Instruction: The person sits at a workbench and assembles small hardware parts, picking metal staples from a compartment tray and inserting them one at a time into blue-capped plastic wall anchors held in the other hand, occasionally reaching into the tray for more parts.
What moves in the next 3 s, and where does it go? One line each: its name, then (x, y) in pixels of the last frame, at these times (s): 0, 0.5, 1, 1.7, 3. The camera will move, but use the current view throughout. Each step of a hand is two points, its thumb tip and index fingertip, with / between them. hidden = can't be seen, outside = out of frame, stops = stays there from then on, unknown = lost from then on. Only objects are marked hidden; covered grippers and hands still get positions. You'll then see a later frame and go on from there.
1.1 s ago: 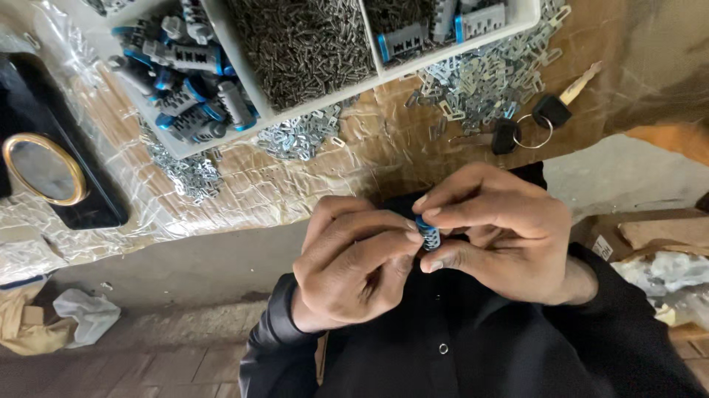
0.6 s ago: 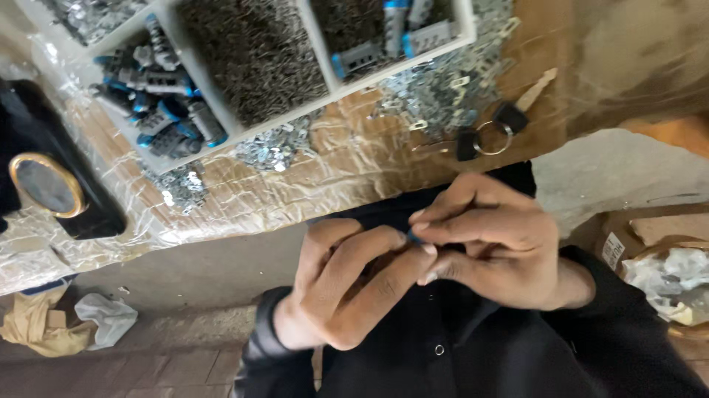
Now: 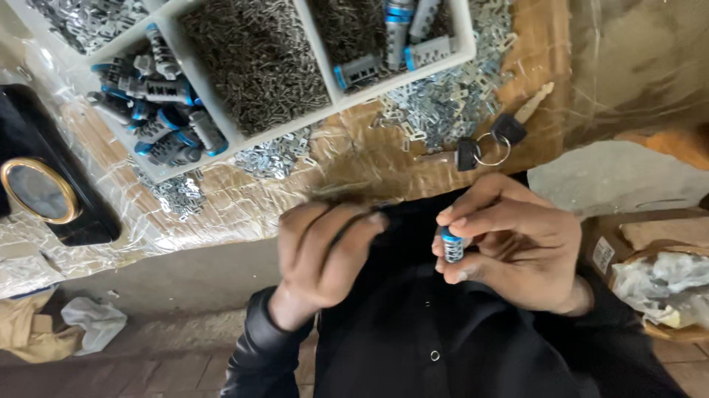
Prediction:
blue-capped grey slotted cylinder: (452, 244) (443, 250) (494, 240) (411, 255) (394, 259)
left hand: (368, 214)/(359, 219) (334, 220)/(331, 223) (371, 207)/(374, 187) (384, 267)/(382, 267) (360, 241)/(343, 216)
right hand: (461, 267)/(462, 229) (449, 269)/(447, 226) (492, 267)/(504, 224) (425, 263)/(417, 226) (404, 284)/(392, 243)

